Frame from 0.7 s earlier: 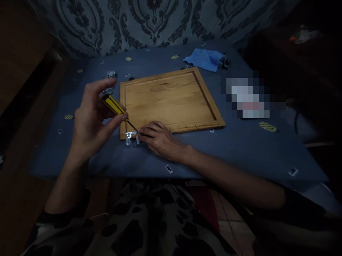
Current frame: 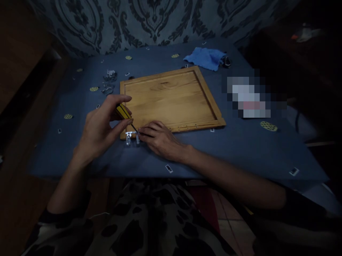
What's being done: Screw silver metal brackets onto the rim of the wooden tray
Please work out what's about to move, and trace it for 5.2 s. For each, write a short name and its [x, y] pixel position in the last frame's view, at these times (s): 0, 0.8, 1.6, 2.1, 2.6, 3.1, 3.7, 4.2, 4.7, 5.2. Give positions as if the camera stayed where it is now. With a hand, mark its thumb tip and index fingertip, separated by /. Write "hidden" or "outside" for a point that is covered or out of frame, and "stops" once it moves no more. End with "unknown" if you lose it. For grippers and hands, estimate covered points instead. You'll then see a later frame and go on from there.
left hand: [132, 119]/[131, 100] [134, 117]/[136, 105] [136, 120]/[142, 110] [127, 114]/[127, 101] [129, 117]/[129, 105] [136, 121]/[136, 110] [136, 120]/[137, 110] [134, 119]/[139, 111] [133, 117]/[136, 106] [132, 119]/[132, 107]

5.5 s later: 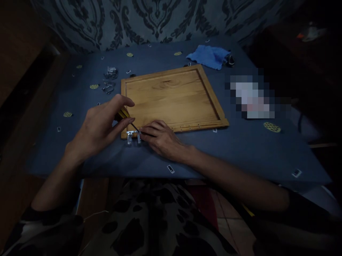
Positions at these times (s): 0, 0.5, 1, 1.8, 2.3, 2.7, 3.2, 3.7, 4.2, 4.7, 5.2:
yellow and black screwdriver: [126, 115] [131, 115] [131, 115] [133, 118] [131, 116] [114, 115] [109, 122] [126, 123] [154, 106] [145, 112] [144, 113]
left hand: [134, 119]/[134, 107] [136, 119]/[141, 109] [133, 90]/[137, 102] [136, 81]/[128, 111] [132, 73]/[124, 109] [106, 70]/[110, 109] [99, 85]/[105, 115] [122, 89]/[133, 115] [144, 148]/[137, 128] [145, 145]/[139, 134] [146, 146]/[138, 134]
right hand: [145, 140]/[136, 138] [144, 140]/[135, 137] [145, 139]/[135, 138] [144, 140]/[135, 138] [144, 140]/[136, 138] [144, 140]/[136, 139] [147, 138]/[137, 137] [134, 133]/[127, 106] [144, 108]/[144, 107] [135, 116]/[138, 117] [134, 118]/[137, 119]

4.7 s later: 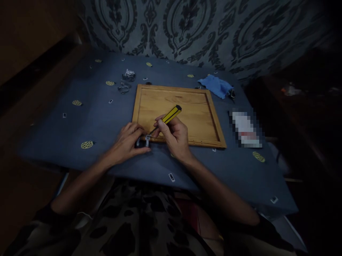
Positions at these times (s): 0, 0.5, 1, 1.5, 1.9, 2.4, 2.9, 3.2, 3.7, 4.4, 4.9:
yellow and black screwdriver: [166, 119] [164, 120] [158, 122] [155, 124] [157, 120] [155, 121] [155, 119] [162, 118] [174, 119] [177, 121] [159, 114]
right hand: [157, 121]/[156, 122] [155, 123]/[154, 124] [146, 125]/[150, 124] [159, 95]/[148, 120] [148, 84]/[149, 121] [149, 82]/[156, 119] [145, 83]/[157, 123] [165, 79]/[164, 123] [187, 69]/[179, 116] [184, 90]/[171, 114] [155, 116]/[155, 108]

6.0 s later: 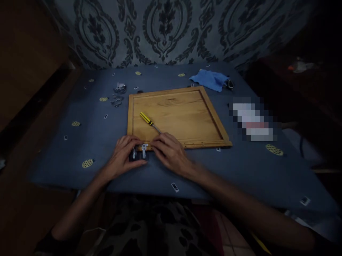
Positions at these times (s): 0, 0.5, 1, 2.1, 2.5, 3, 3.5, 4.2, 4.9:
left hand: [147, 161]/[144, 144] [148, 160]/[144, 145] [146, 158]/[145, 145] [146, 159]/[144, 146] [146, 159]/[144, 146] [149, 161]/[144, 145] [116, 108]/[115, 106] stops
right hand: [154, 146]/[148, 146] [152, 149]/[147, 149] [152, 149]/[149, 152] [151, 149]/[148, 150] [151, 149]/[147, 150] stops

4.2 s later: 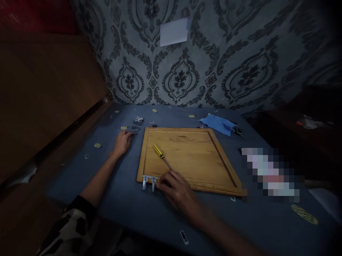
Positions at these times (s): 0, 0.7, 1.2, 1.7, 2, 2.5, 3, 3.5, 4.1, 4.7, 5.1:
small metal screw: hidden hidden hidden hidden hidden hidden [143, 159] [155, 177] stops
left hand: [134, 137]/[132, 133] [133, 137]/[131, 132] [133, 137]/[131, 132] [132, 138]/[130, 134] [131, 138]/[129, 134] [124, 138]/[127, 138] [144, 161]/[143, 160] [156, 177]/[153, 178] [157, 179]/[155, 180] [157, 178]/[155, 180] [158, 199]/[156, 176]

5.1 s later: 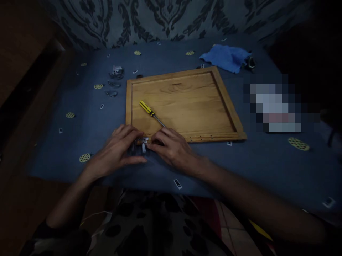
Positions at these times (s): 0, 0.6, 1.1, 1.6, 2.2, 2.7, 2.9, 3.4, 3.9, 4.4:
yellow and black screwdriver: [152, 114] [152, 114] [152, 114] [152, 114] [156, 108] [174, 114] [176, 114] [168, 121] stops
left hand: [149, 160]/[145, 137] [150, 155]/[144, 140] stops
right hand: [150, 147]/[146, 147] [151, 147]/[146, 147] [152, 146]/[141, 142] [156, 131]/[146, 128] [155, 111]/[153, 101] [159, 121]/[163, 117] [160, 120]/[164, 118] [152, 128]/[159, 125] [151, 130]/[157, 127] [152, 127]/[158, 125]

